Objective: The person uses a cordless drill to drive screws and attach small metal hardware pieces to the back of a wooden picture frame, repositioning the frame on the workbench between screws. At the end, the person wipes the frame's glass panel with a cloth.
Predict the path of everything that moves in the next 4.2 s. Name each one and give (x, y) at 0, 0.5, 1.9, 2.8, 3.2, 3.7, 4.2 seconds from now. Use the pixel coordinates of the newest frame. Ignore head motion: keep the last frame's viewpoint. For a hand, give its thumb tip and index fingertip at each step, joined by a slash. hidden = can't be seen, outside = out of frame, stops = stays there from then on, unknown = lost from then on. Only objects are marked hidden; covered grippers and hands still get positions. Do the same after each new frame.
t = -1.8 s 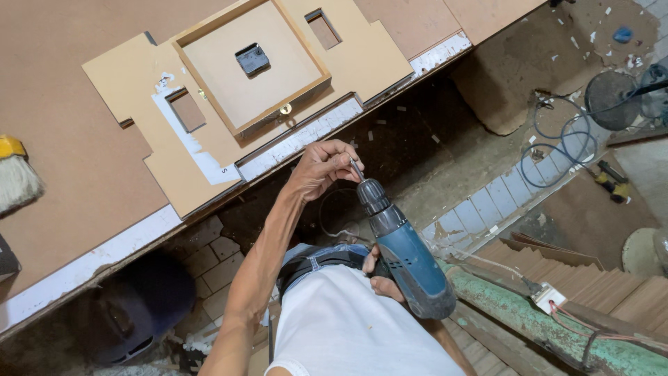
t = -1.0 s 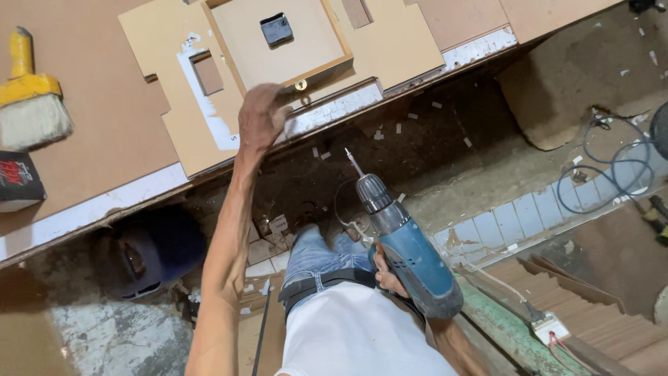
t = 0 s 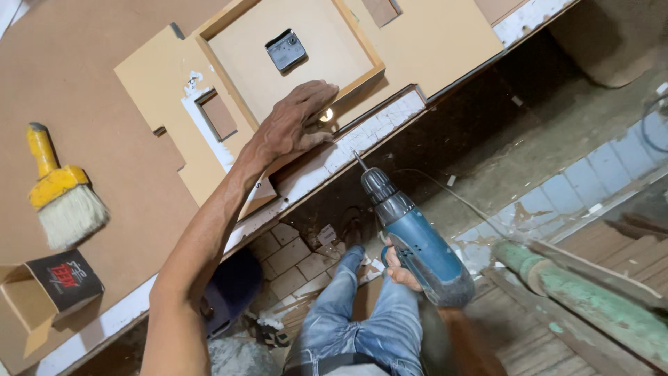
blue power drill: (415, 240) (374, 212) (347, 201) (349, 207) (352, 204) (360, 202) (508, 104)
small screw: (355, 154) (318, 131) hidden hidden hidden hidden hidden
left hand: (333, 138)/(334, 88) (327, 152)/(328, 95) (317, 134)/(317, 91) (306, 142)/(324, 96) (306, 144)/(321, 98) (316, 138)/(329, 94) (330, 115)/(340, 82)
right hand: (388, 277)/(388, 243) (352, 238)/(352, 215) (333, 227)/(338, 223) (339, 228)/(338, 217) (339, 223)/(336, 209) (349, 223)/(345, 207) (514, 129)/(532, 92)

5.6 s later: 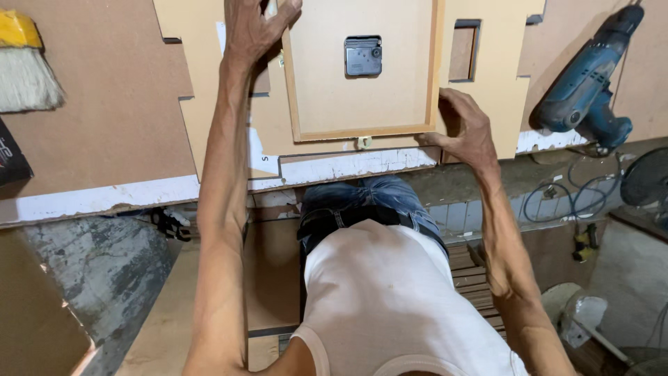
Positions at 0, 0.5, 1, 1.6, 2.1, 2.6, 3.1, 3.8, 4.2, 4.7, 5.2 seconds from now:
wooden frame with clock mechanism box: (362, 63) (367, 64) (351, 57) (353, 61) (302, 70) (274, 77) (443, 231) outside outside (665, 148) hidden
right hand: (415, 137)/(437, 84) (421, 130)/(441, 73) outside (491, 59)/(536, 18) (468, 55)/(473, 50) (445, 160)/(441, 137) outside outside outside outside outside

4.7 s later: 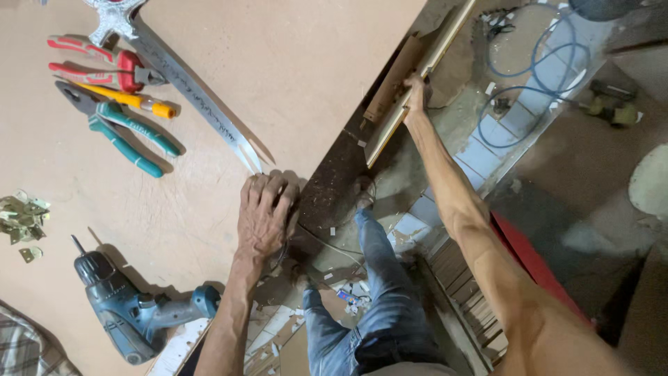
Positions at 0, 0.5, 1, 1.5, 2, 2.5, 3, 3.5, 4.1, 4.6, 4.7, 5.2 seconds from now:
plaid cloth: (29, 345) (29, 345) (29, 345) (29, 345) (29, 345) (27, 309) outside outside outside outside outside outside
left hand: (299, 207)/(296, 178) (294, 225)/(294, 204) (297, 214)/(295, 193) (312, 196)/(299, 167) (198, 371)/(197, 363) outside outside outside outside outside outside outside
right hand: (403, 56)/(400, 60) (346, 52)/(346, 53) (345, 60)/(345, 56) (332, 201)/(328, 192) (271, 329)/(264, 316) (60, 304)/(9, 299) outside outside unknown

